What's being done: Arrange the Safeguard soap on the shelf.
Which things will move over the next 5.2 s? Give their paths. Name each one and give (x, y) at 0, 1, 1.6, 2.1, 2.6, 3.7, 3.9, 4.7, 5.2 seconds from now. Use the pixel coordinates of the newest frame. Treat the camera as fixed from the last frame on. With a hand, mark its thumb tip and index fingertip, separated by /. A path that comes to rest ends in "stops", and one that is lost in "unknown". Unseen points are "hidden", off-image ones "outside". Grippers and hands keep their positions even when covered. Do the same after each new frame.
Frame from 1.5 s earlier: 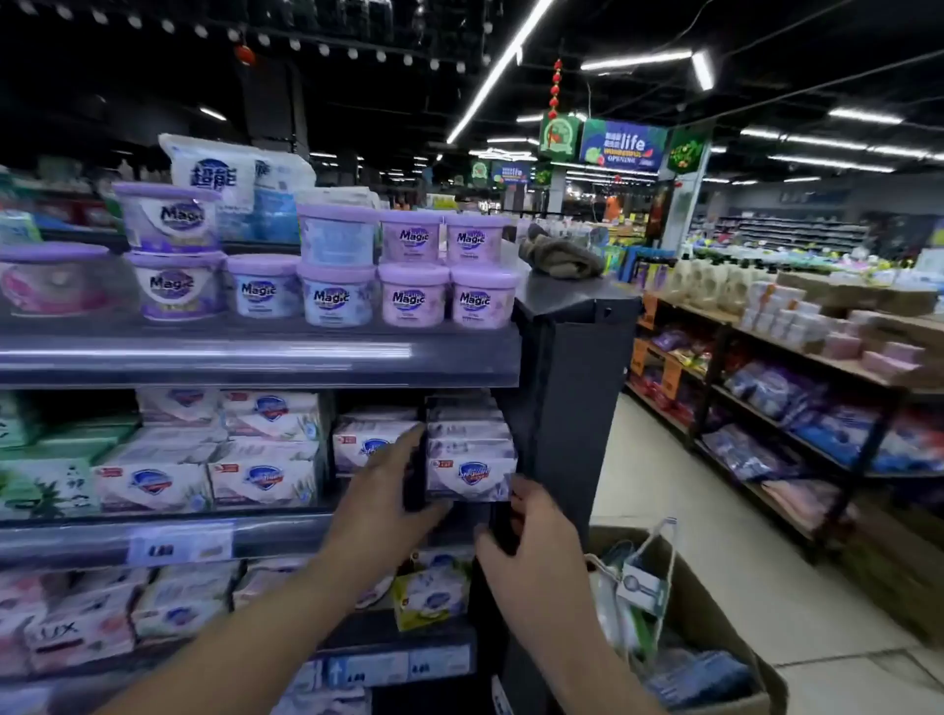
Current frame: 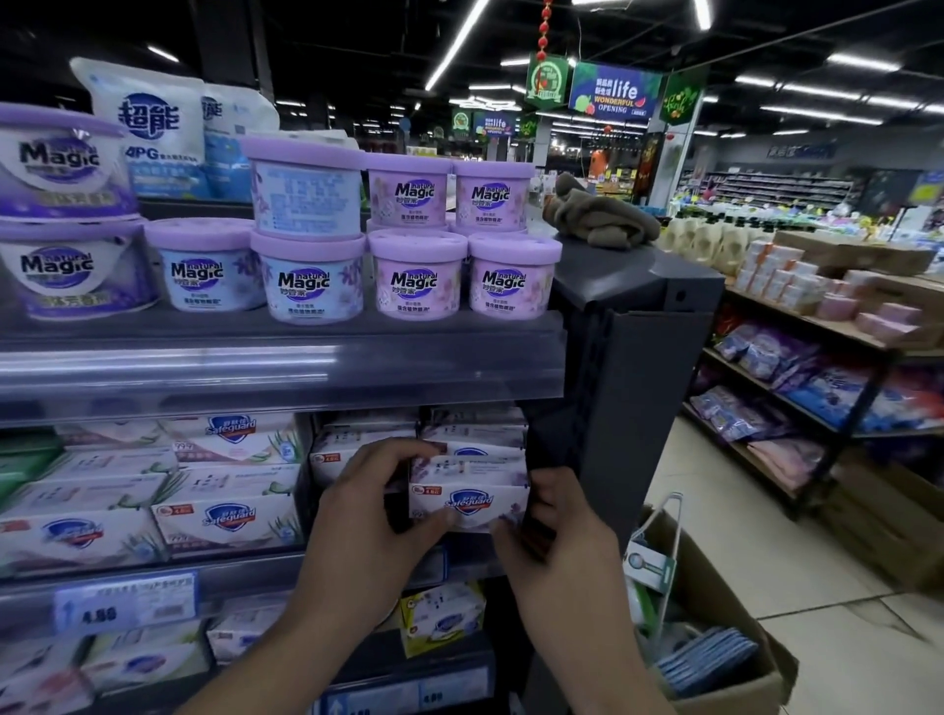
lavender Safeguard soap box: (469, 501) (471, 496) (462, 480) (488, 489) stops
aloe Safeguard soap box: (229, 517) (229, 517) (229, 517) (229, 517) (229, 517) (229, 517) (235, 512) (247, 506) (164, 563)
left hand: (455, 516)/(444, 457) (458, 517)/(441, 454) (437, 484)/(409, 440) (445, 521)/(432, 462) (431, 513)/(412, 469) (192, 582)/(142, 516) (195, 579)/(146, 519) (205, 516)/(170, 473) (93, 572)/(88, 525)
right hand: (499, 521)/(514, 490) (489, 514)/(520, 454) (493, 495)/(494, 460) (516, 504)/(526, 452) (501, 502)/(530, 454) (253, 543)/(265, 507) (268, 536)/(280, 506) (282, 432)/(306, 473) (227, 516)/(232, 517)

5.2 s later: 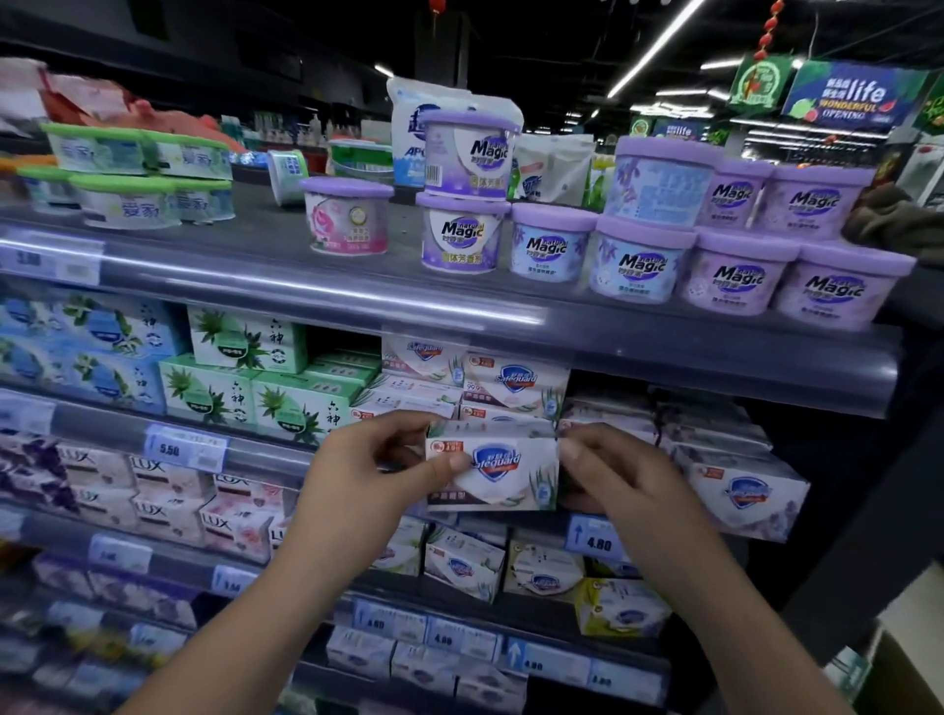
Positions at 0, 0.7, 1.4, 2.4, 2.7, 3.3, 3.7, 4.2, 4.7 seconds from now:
aloe Safeguard soap box: (491, 467) (454, 477) (487, 484) (530, 448) (531, 453) (516, 451) stops
aloe Safeguard soap box: (386, 408) (386, 408) (386, 408) (386, 408) (386, 408) (386, 408) (392, 427) (349, 438) (380, 436)
left hand: (461, 457)/(442, 424) (413, 500)/(411, 424) (451, 462)/(447, 417) (478, 460)/(480, 422) (480, 461)/(475, 441) (359, 465)/(346, 415) (358, 471)/(344, 419) (304, 422)/(301, 405) (317, 450)/(340, 417)
right hand: (556, 443)/(538, 448) (498, 525)/(495, 454) (544, 502)/(523, 500) (553, 498)/(573, 436) (553, 507)/(571, 439) (388, 478)/(450, 404) (394, 476)/(444, 403) (368, 457)/(421, 421) (377, 460)/(417, 414)

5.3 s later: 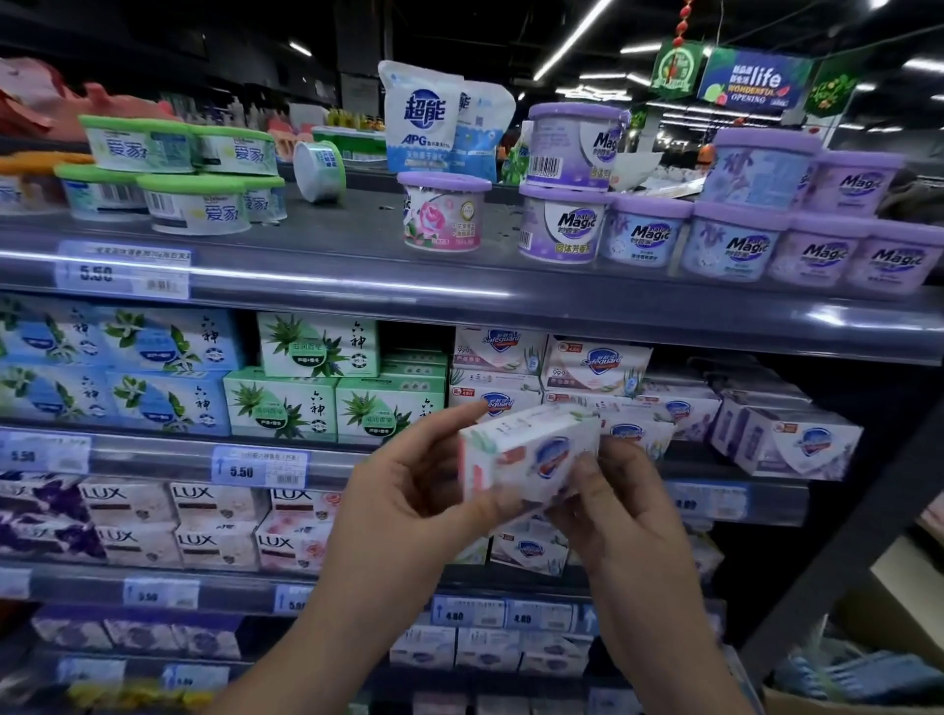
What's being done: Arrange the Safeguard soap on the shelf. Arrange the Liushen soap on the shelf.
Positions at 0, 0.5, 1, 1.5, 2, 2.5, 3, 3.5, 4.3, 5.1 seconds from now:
aloe Safeguard soap box: (529, 456) (524, 452) (507, 420) (510, 415) (523, 424) stops
green Liushen soap box: (317, 345) (317, 345) (317, 345) (317, 345) (317, 345) (317, 345) (317, 345) (329, 414) (361, 480) (254, 407)
left hand: (521, 493)/(485, 408) (490, 439)/(485, 410) (457, 433)/(451, 388) (469, 457)/(459, 394) (501, 487)/(468, 393) (364, 455)/(348, 402) (298, 395)/(257, 337) (261, 410)/(258, 413) (316, 513)/(296, 453) (205, 406)/(230, 400)
right hand: (584, 452)/(568, 435) (564, 460)/(545, 467) (531, 466)/(553, 410) unknown

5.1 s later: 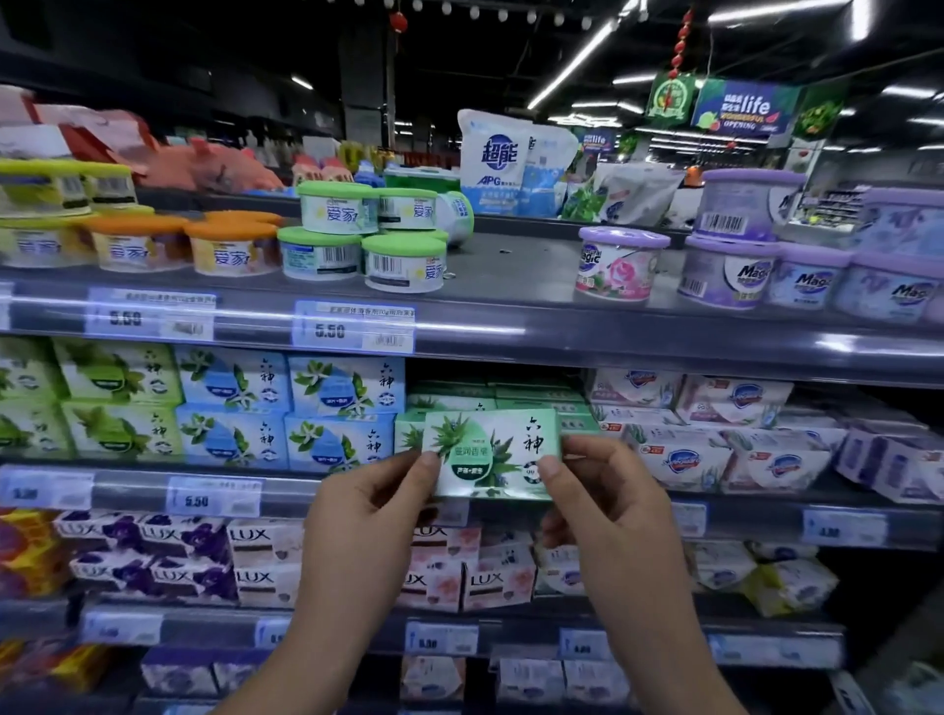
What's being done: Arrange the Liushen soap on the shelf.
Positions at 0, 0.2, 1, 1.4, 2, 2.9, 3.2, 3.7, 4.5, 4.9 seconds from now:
green Liushen soap box: (491, 454) (537, 434) (540, 386) stops
green Liushen soap box: (409, 431) (409, 431) (409, 431) (409, 431) (448, 448) (449, 463) (455, 453) (499, 478) (476, 471) (449, 438)
left hand: (430, 453)/(436, 445) (469, 436)/(479, 412) (479, 395)/(489, 377) (424, 468)/(427, 414) (414, 457)/(421, 426) (367, 471)/(376, 451) (380, 480)/(380, 435) (494, 538)/(438, 413) (409, 498)/(389, 456) (395, 459)/(391, 435)
right hand: (555, 462)/(556, 450) (590, 434)/(591, 428) (582, 411)/(588, 381) (589, 483)/(579, 455) (489, 487)/(493, 450) (508, 467)/(501, 472) (520, 486)/(526, 461) (517, 506)/(523, 449) (540, 489)/(570, 427) (502, 467)/(506, 425)

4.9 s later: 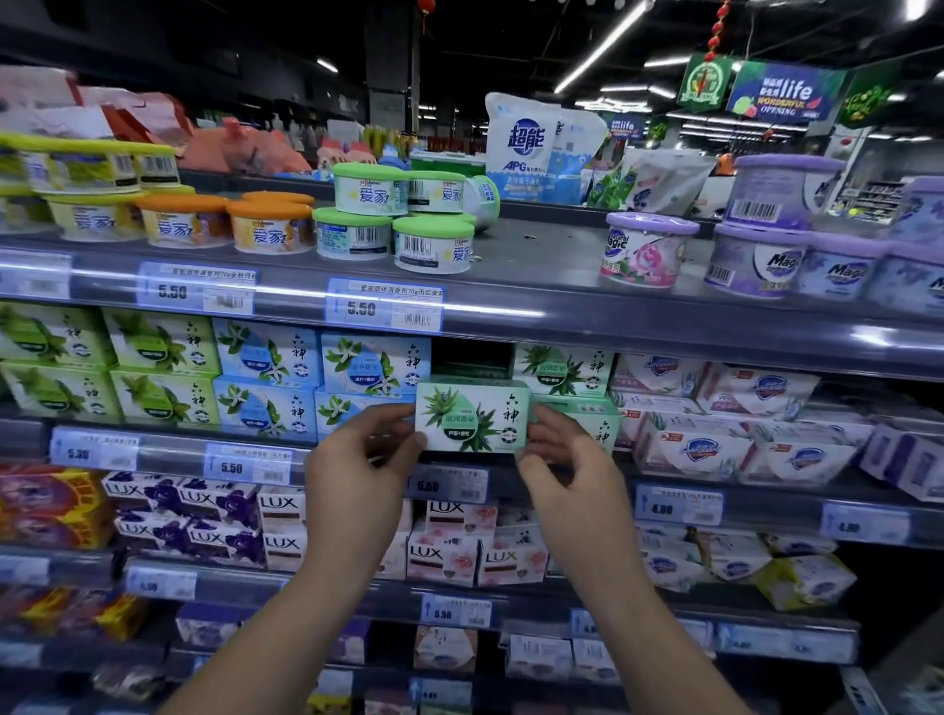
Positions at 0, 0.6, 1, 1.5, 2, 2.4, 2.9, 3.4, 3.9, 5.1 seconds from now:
blue Liushen soap box: (376, 364) (376, 364) (376, 364) (377, 367) (335, 421) (327, 439) (355, 442) (344, 437) (337, 419) (405, 366)
left hand: (420, 435)/(416, 412) (422, 432)/(418, 423) (422, 438)/(417, 447) (355, 376)/(321, 363) (274, 419)/(271, 397) (250, 437)/(264, 418) (329, 457)/(297, 409) (254, 438)/(273, 419) (269, 441)/(268, 399) (341, 384)/(346, 345)
right hand: (522, 447)/(527, 407) (499, 486)/(510, 436) (489, 489)/(496, 438) (447, 421)/(442, 383) (390, 413)/(403, 407) (383, 444)/(396, 430) (416, 451)/(393, 442) (408, 429)/(413, 419) (386, 456)/(394, 455) (443, 406)/(445, 359)

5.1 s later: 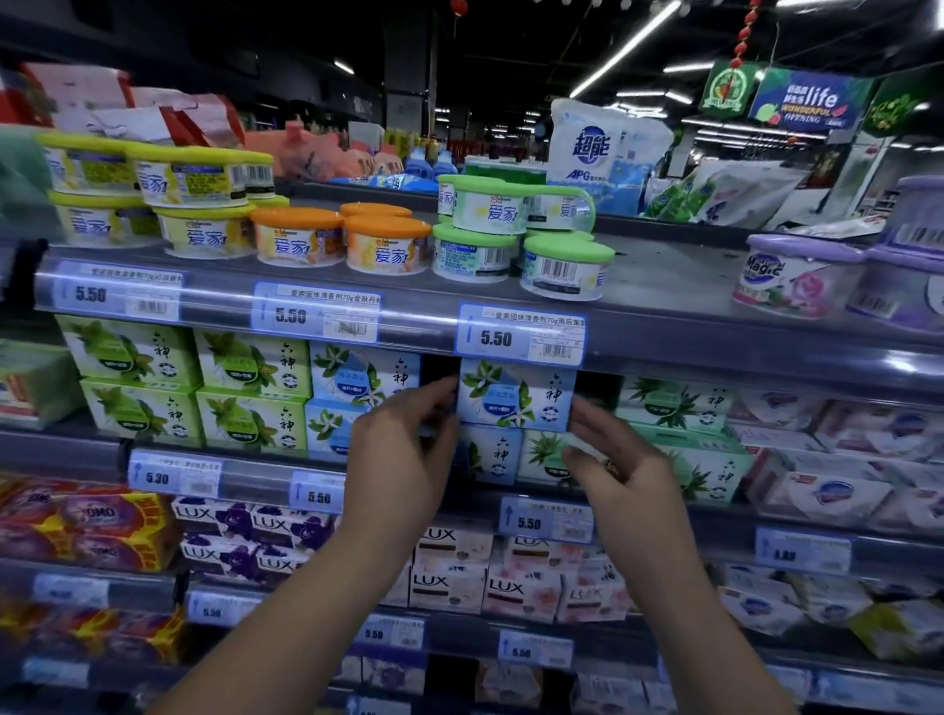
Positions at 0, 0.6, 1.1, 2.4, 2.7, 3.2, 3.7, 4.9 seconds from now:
blue Liushen soap box: (364, 376) (364, 376) (364, 376) (374, 481) (354, 479) (189, 466) (127, 452) (364, 384)
left hand: (449, 414)/(454, 372) (410, 439)/(417, 402) (328, 426)/(301, 366) (297, 497)/(288, 463) (271, 536)/(222, 414) (89, 487)/(93, 383) outside/(27, 371) (310, 406)/(309, 352)
right hand: (563, 441)/(564, 390) (557, 455)/(552, 428) (366, 424)/(428, 359) (448, 489)/(457, 456) (419, 499)/(428, 468) (296, 463)/(304, 435) (248, 442)/(246, 450) (409, 426)/(417, 375)

